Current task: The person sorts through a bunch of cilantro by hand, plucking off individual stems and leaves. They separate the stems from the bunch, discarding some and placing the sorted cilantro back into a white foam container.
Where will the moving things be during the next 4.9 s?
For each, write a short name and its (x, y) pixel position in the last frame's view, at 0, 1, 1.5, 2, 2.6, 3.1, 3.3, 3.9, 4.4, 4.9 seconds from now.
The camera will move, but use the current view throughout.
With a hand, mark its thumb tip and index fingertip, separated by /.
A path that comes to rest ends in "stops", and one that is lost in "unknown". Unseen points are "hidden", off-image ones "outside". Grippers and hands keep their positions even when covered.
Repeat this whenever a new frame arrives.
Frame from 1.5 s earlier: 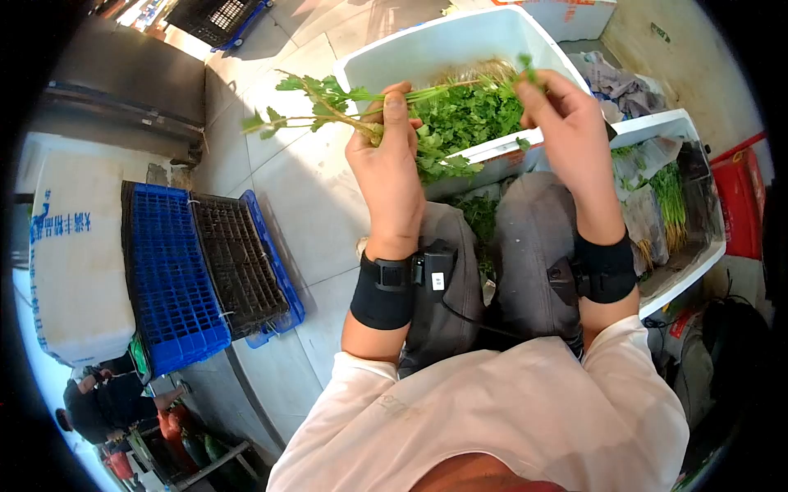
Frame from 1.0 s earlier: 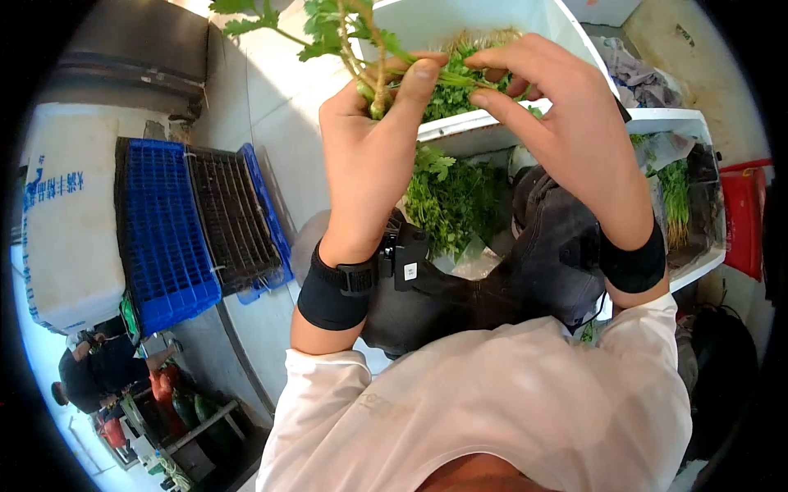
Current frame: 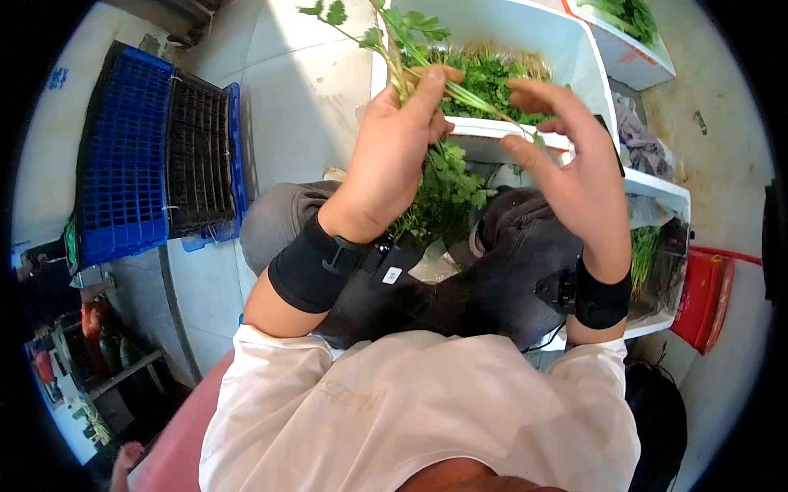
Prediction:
cilantro bunch: (425, 141) (457, 143) (480, 128) (506, 122) (537, 120) (534, 127) (531, 131) (553, 153) (567, 161) (571, 173)
cilantro sprig with root: (443, 84) (607, 91) (523, 123) hidden hidden hidden hidden hidden hidden hidden
cilantro sprig with root: hidden hidden hidden hidden hidden hidden hidden hidden (594, 243) (652, 221)
left hand: (437, 69)/(458, 79) (470, 116)/(480, 98) (498, 110)/(508, 95) (518, 125)/(524, 102) (549, 122)/(548, 112) (552, 137)/(550, 142) (551, 141)/(552, 140) (559, 144)/(557, 146) (577, 157)/(569, 155) (585, 184)/(584, 167)
right hand: (509, 138)/(517, 82) (641, 94)/(639, 77) (528, 106)/(531, 86) (532, 108)/(530, 97) (555, 104)/(559, 99) (690, 167)/(678, 150) (659, 204)/(650, 200) (564, 271)/(571, 262) (610, 252)/(613, 246) (659, 236)/(668, 234)

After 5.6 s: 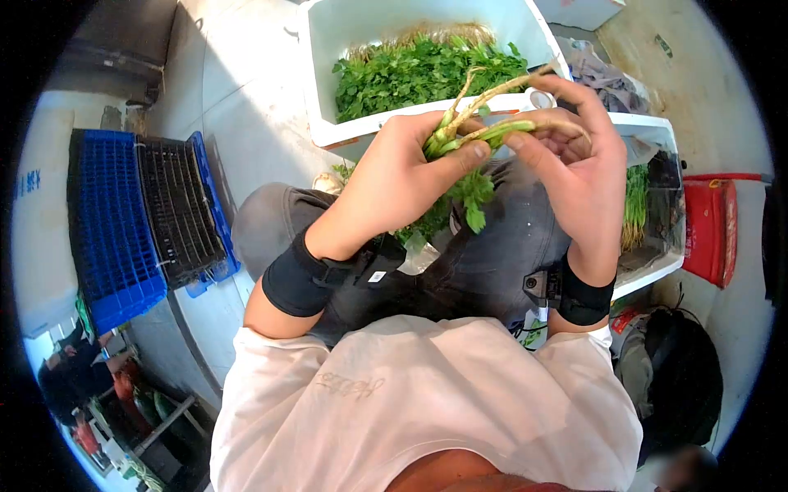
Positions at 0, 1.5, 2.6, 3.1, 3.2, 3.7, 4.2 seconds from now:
cilantro bunch: (436, 154) (305, 138) (312, 131) (313, 137) (320, 140) (320, 138) (371, 139)
cilantro sprig with root: (492, 135) (355, 89) (372, 83) (372, 92) (378, 100) (382, 97) (406, 121)
left hand: (481, 151)/(480, 138) (330, 84)/(342, 79) (337, 83)/(343, 68) (348, 92)/(354, 73) (360, 97)/(365, 77) (353, 88)/(364, 73) (396, 112)/(406, 101)
right hand: (512, 136)/(526, 78) (371, 108)/(359, 70) (419, 62)/(407, 51) (403, 96)/(384, 68) (406, 96)/(389, 74) (408, 91)/(395, 77) (418, 60)/(413, 42)

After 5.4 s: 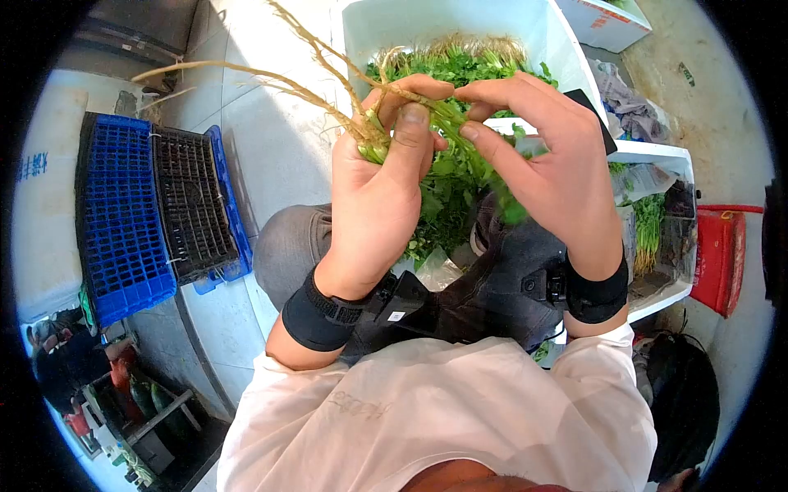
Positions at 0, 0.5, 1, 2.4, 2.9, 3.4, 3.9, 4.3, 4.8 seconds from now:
cilantro bunch: (394, 154) (390, 147) (389, 150) (374, 139) (382, 141) (400, 124) (405, 134) (413, 102) (515, 51)
cilantro sprig with root: (462, 129) (465, 134) (463, 132) (434, 128) (443, 121) (441, 119) hidden hidden hidden
left hand: (419, 103)/(441, 85) (401, 88)/(427, 76) (415, 99)/(437, 81) (394, 88)/(403, 84) (401, 91)/(412, 77) (404, 109)/(415, 59) (423, 112)/(437, 81) (354, 48)/(402, 51) outside/(506, 3)
right hand: (477, 127)/(470, 89) (532, 79)/(498, 56) (476, 135)/(459, 109) (502, 105)/(477, 90) (455, 147)/(454, 56) (463, 134)/(445, 104) (455, 142)/(432, 111) (601, 122)/(603, 91) (599, 191)/(600, 177)

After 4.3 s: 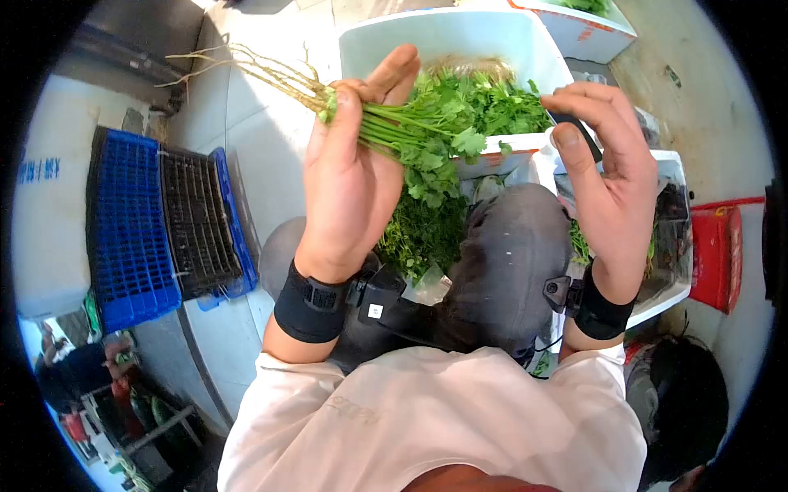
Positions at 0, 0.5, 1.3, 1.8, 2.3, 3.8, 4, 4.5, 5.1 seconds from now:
cilantro bunch: (388, 125) (471, 75) (502, 100) (584, 167) (580, 167) (575, 185) (571, 181) (564, 175) (556, 162)
cilantro sprig with root: hidden hidden hidden hidden (585, 227) (624, 210) (611, 207) (603, 203) (595, 188)
left hand: (340, 83)/(377, 83) (452, 29)/(462, 33) (493, 36)/(498, 52) (580, 100)/(588, 118) (583, 108)/(586, 127) (620, 184)/(621, 172) (613, 180)/(614, 162) (606, 170)/(602, 149) (598, 146)/(589, 130)
right hand: (553, 127)/(554, 99) (577, 197)/(579, 183) (573, 264)/(570, 247) (562, 265)/(557, 254) (592, 232)/(591, 223) (636, 184)/(639, 156) (621, 179)/(619, 156) (617, 195)/(620, 150) (604, 185)/(611, 165)

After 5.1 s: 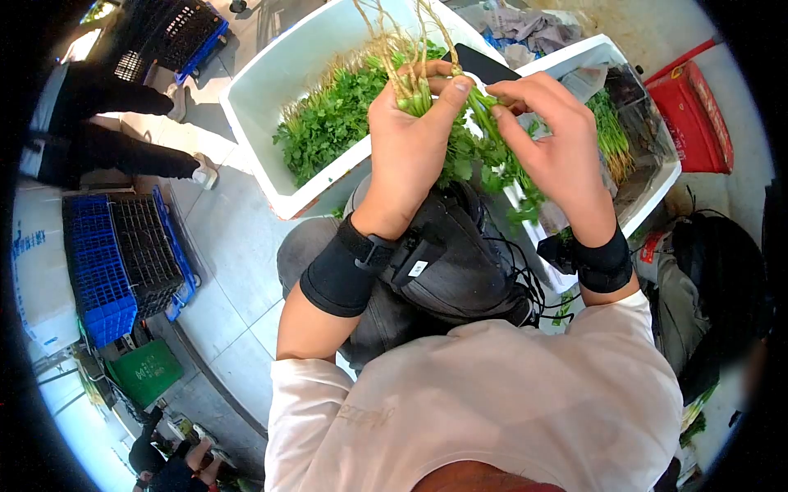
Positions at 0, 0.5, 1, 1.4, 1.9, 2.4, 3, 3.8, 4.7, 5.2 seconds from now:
cilantro bunch: (428, 121) (439, 121) (434, 118) (385, 104) (348, 101) (400, 110) (428, 121) stops
cilantro sprig with root: (488, 123) (490, 126) (485, 125) (423, 83) (390, 73) (454, 82) (472, 103) (498, 105) (499, 114) (495, 105)
left hand: (464, 77)/(452, 65) (481, 88)/(469, 78) (459, 77)/(452, 70) (369, 57)/(360, 52) (317, 64)/(310, 64) (393, 63)/(383, 58) (437, 70)/(429, 63) (465, 88)/(460, 85) (472, 103)/(459, 90) (473, 103)/(462, 97)
right hand: (499, 113)/(494, 88) (499, 100)/(496, 84) (533, 78)/(533, 64) (510, 115)/(507, 108) (487, 107)/(483, 97) (554, 87)/(555, 67) (498, 112)/(496, 91) (499, 107)/(496, 76) (488, 118)/(477, 97) (485, 106)/(481, 85)

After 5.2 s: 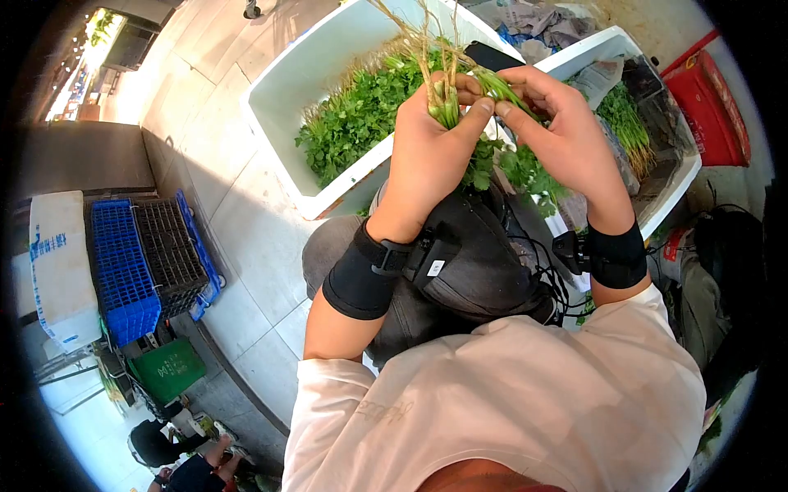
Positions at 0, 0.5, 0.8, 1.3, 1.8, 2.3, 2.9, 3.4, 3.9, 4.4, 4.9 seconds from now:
cilantro bunch: (449, 123) (423, 106) (373, 99) (347, 132) (376, 109) (423, 120) (432, 121) (438, 127) (422, 118) (415, 114) (428, 116)
cilantro sprig with root: (511, 101) (529, 92) (562, 91) (545, 89) (488, 106) (472, 106) (470, 115) (472, 122) hidden hidden hidden
left hand: (489, 100)/(478, 94) (460, 83)/(451, 74) (413, 72)/(405, 69) (391, 128)/(375, 123) (384, 53)/(407, 46) (442, 68)/(444, 58) (433, 65)/(435, 62) (443, 72)/(449, 70) (401, 61)/(413, 60) (414, 60)/(413, 59) (429, 65)/(426, 61)
right hand: (501, 102)/(496, 82) (517, 85)/(509, 67) (547, 77)/(540, 63) (535, 73)/(525, 65) (483, 55)/(475, 34) (475, 81)/(467, 64) (488, 108)/(467, 79) (491, 107)/(477, 92) (496, 106)/(488, 92) (490, 114)/(492, 102) (474, 95)/(479, 73)

